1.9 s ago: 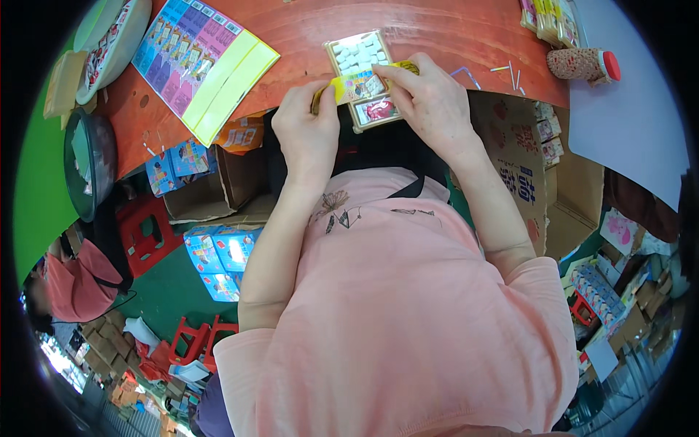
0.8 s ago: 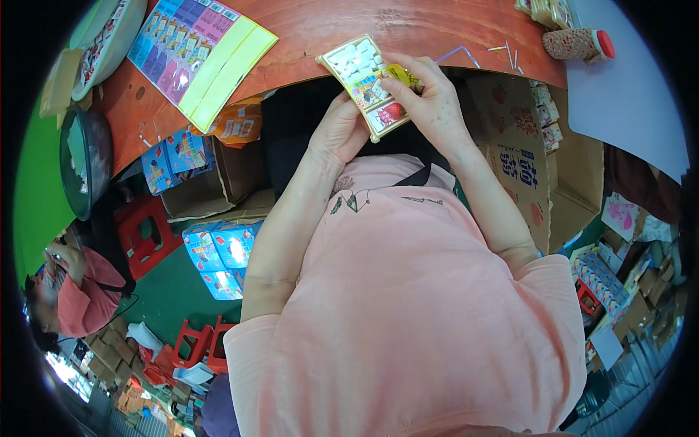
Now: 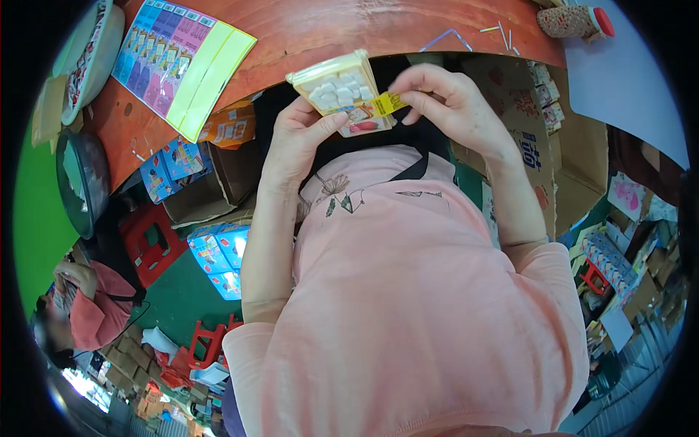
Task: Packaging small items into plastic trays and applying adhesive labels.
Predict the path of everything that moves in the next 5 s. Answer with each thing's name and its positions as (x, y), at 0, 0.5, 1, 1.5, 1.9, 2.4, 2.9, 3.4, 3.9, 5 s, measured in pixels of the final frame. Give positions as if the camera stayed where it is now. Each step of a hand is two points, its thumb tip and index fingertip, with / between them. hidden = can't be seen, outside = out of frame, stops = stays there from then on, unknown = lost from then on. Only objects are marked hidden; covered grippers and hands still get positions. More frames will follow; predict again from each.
plastic candy tray with yellow label: (343, 95) (374, 171) (402, 185) (348, 22) outside outside outside stops
sheet of colourful adhesive labels: (181, 66) (181, 66) (181, 66) (181, 66) (181, 66) (181, 66) (181, 66) (181, 66) (195, 66) (236, 74)
yellow label strip: (358, 110) (379, 156) (396, 162) (357, 42) outside hidden hidden hidden hidden hidden
left hand: (343, 115)/(342, 91) (362, 181)/(377, 158) (374, 186)/(398, 164) (352, 48)/(342, 31) outside (388, 27)/(376, 7) (393, 32)/(383, 15) (336, 51)/(330, 43) (229, 126)/(230, 126) (215, 129)/(215, 127)
right hand: (407, 99)/(393, 91) (425, 149)/(410, 145) (392, 154)/(363, 112) (359, 89)/(388, 18) (404, 8)/outside unknown

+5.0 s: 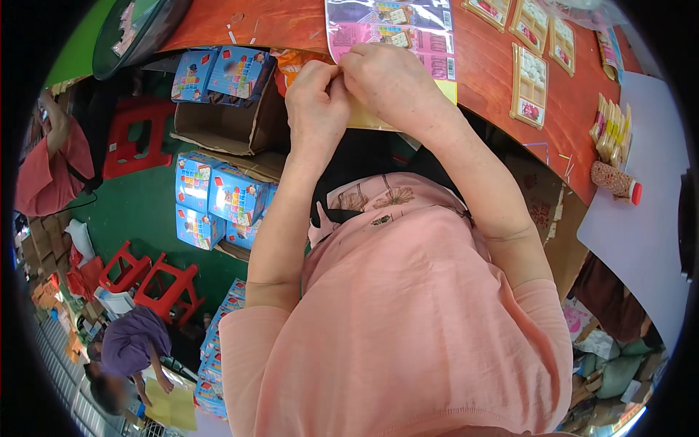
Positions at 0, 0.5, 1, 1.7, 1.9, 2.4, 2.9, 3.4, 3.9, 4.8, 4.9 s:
plastic candy tray: (530, 86) (530, 86) (530, 86) (530, 86) (530, 86) (530, 86) (522, 95) (513, 132) (508, 161) (501, 160) (508, 172)
sheet of colourful adhesive labels: (391, 49) (361, 21) outside stops
pink label strip: (391, 39) (413, 9) (536, 56) (529, 110) (533, 124) (533, 90) (534, 104) (516, 142) (510, 166) (505, 184) (517, 195)
left hand: (339, 76)/(341, 74) (312, 54)/(315, 53) (409, 72)/(389, 39) (478, 84)/(481, 98) (494, 102)/(476, 76) (507, 78)/(485, 49) (496, 87)/(496, 67) (462, 122)/(460, 118) (500, 159)/(486, 149) (475, 173)/(480, 154) (475, 179)/(485, 169)
right hand: (354, 77)/(354, 70) (445, 12)/(429, 6) (519, 93)/(525, 88) (553, 118)/(565, 103) (552, 134)/(561, 122) (550, 100)/(548, 95) (534, 109)/(532, 99) (511, 143)/(519, 135) (507, 168)/(513, 160) (521, 191)/(520, 173) (528, 195)/(525, 189)

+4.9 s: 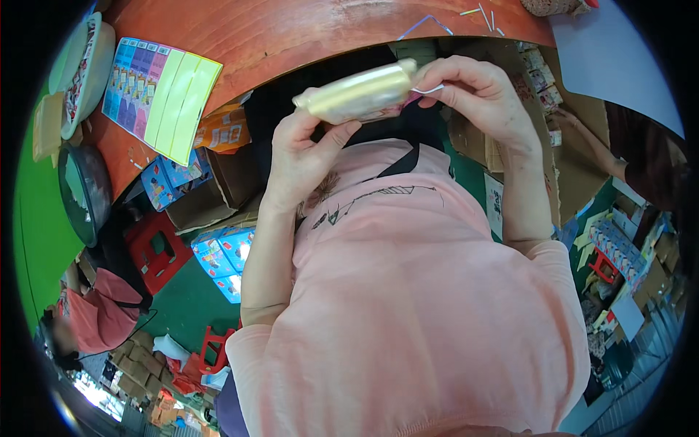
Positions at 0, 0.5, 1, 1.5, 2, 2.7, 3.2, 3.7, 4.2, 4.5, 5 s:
plastic candy tray: (358, 94) (401, 163) (416, 155) outside outside hidden hidden hidden hidden hidden hidden
plastic candy tray: outside outside outside outside outside outside outside (287, 5) outside stops
sheet of colourful adhesive labels: (161, 98) (161, 98) (161, 98) (161, 98) (161, 98) (160, 92) (180, 86) (213, 84) (212, 85) (211, 88) (208, 91)
pink label strip: (388, 108) (388, 134) (400, 126) outside outside hidden hidden hidden hidden hidden hidden
left hand: (353, 123)/(354, 106) (370, 150)/(389, 136) (386, 152)/(404, 129) (371, 19)/(358, 2) (272, 82)/(274, 72) (197, 106)/(191, 99) (193, 138)/(183, 148) (214, 146)/(213, 142) (183, 136)/(185, 129) (182, 140)/(181, 137) (182, 146)/(180, 143)
right hand: (435, 89)/(420, 87) (420, 125)/(403, 130) (387, 109)/(359, 72) (374, 28)/outside unknown

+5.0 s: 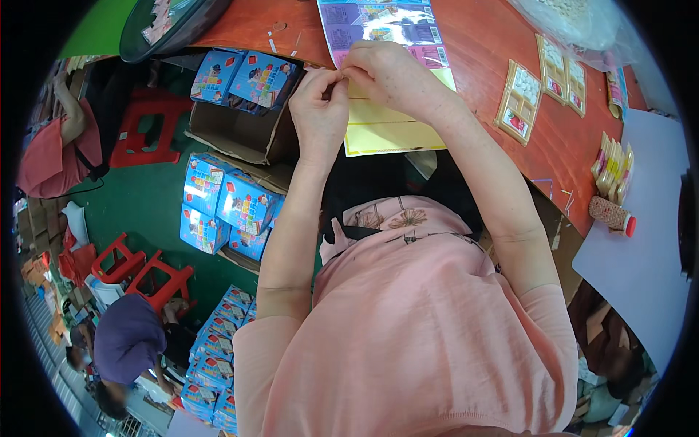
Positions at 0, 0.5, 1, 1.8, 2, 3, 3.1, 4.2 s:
plastic candy tray: (519, 102) (519, 102) (519, 102) (519, 102) (519, 102) (519, 102) (519, 102) (504, 141)
sheet of colourful adhesive labels: (389, 66) (390, 66) (362, 19) (362, 36) stops
pink label strip: (391, 58) (392, 59) (541, 36) (502, 114) (502, 140) (513, 98) (513, 99) (492, 135)
left hand: (341, 82)/(342, 77) (338, 71)/(340, 73) (314, 35)/(309, 39) (466, 76)/(476, 83) (472, 109)/(469, 108) (491, 72)/(472, 54) (491, 72)/(472, 55) (474, 146)/(462, 144)
right hand: (351, 74)/(352, 71) (359, 55)/(360, 56) (577, 59)/(567, 48) (542, 129)/(545, 109) (538, 153)/(545, 141) (544, 114)/(544, 108) (544, 113)/(544, 107) (521, 153)/(515, 135)

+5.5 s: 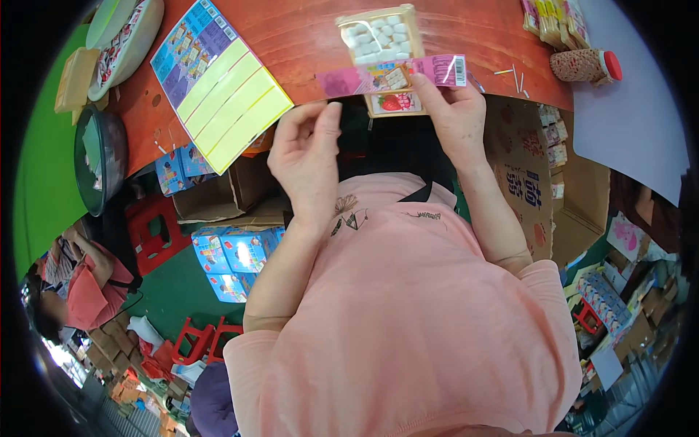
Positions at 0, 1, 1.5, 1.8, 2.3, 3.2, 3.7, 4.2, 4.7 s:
plastic candy tray: (387, 63) (399, 176) (430, 164) (391, 46) outside (578, 15) (578, 22) (575, 26) (581, 15)
pink label strip: (391, 75) (409, 156) (426, 142) (408, 58) outside (578, 16) (578, 16) (575, 19) (581, 16)
left hand: (338, 106)/(323, 96) (380, 175)/(393, 156) (397, 167)/(416, 149) (381, 80)/(376, 66) (412, 64)/(408, 44) (551, 69)/(569, 59) (562, 57)/(571, 51) (558, 57)/(567, 52) (532, 67)/(545, 53)
right hand: (412, 78)/(410, 70) (415, 137)/(407, 137) (396, 117)/(379, 101) (411, 85)/(425, 41) outside outside outside outside outside

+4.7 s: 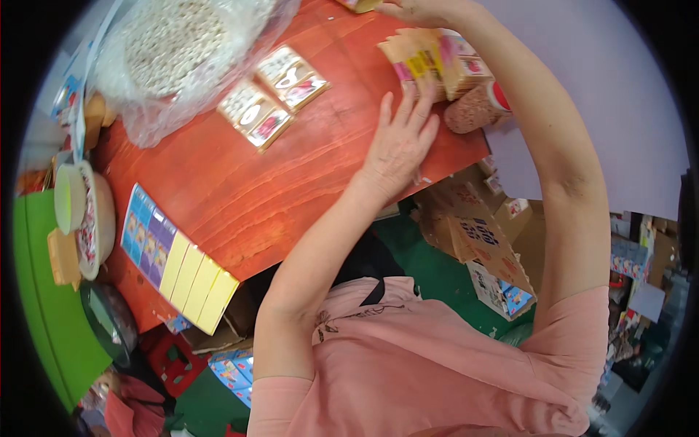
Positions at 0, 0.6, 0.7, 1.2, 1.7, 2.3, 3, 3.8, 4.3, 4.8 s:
plastic candy tray: (292, 78) (280, 79) (288, 81) (323, 116) (327, 128) stops
plastic candy tray: (255, 114) (255, 114) (255, 114) (255, 114) (258, 151) (281, 184) stops
sheet of colourful adhesive labels: (177, 260) (177, 260) (179, 255) (189, 245) (202, 249) (226, 259) (231, 277) (223, 282) (186, 261) (162, 282)
purple label strip: hidden hidden hidden hidden (183, 253) (205, 263) (208, 275) (204, 275) (172, 219) (187, 267)
left hand: (424, 144)/(432, 120) (260, 260)/(248, 250) (230, 281)/(213, 276) (196, 308)/(195, 301) (222, 305)/(228, 296) (216, 297)/(218, 295) (213, 304)/(213, 297) (211, 302)/(209, 297) (164, 288)/(167, 283) (177, 291)/(181, 274)
right hand: (372, 10)/(380, 6) (268, 89)/(281, 66) (280, 88)/(288, 65) (312, 113)/(322, 87) (261, 155)/(260, 135) (209, 281)/(193, 279) (211, 297)/(205, 296) (206, 302)/(203, 298) (188, 196)/(185, 197) (198, 286)/(191, 288)

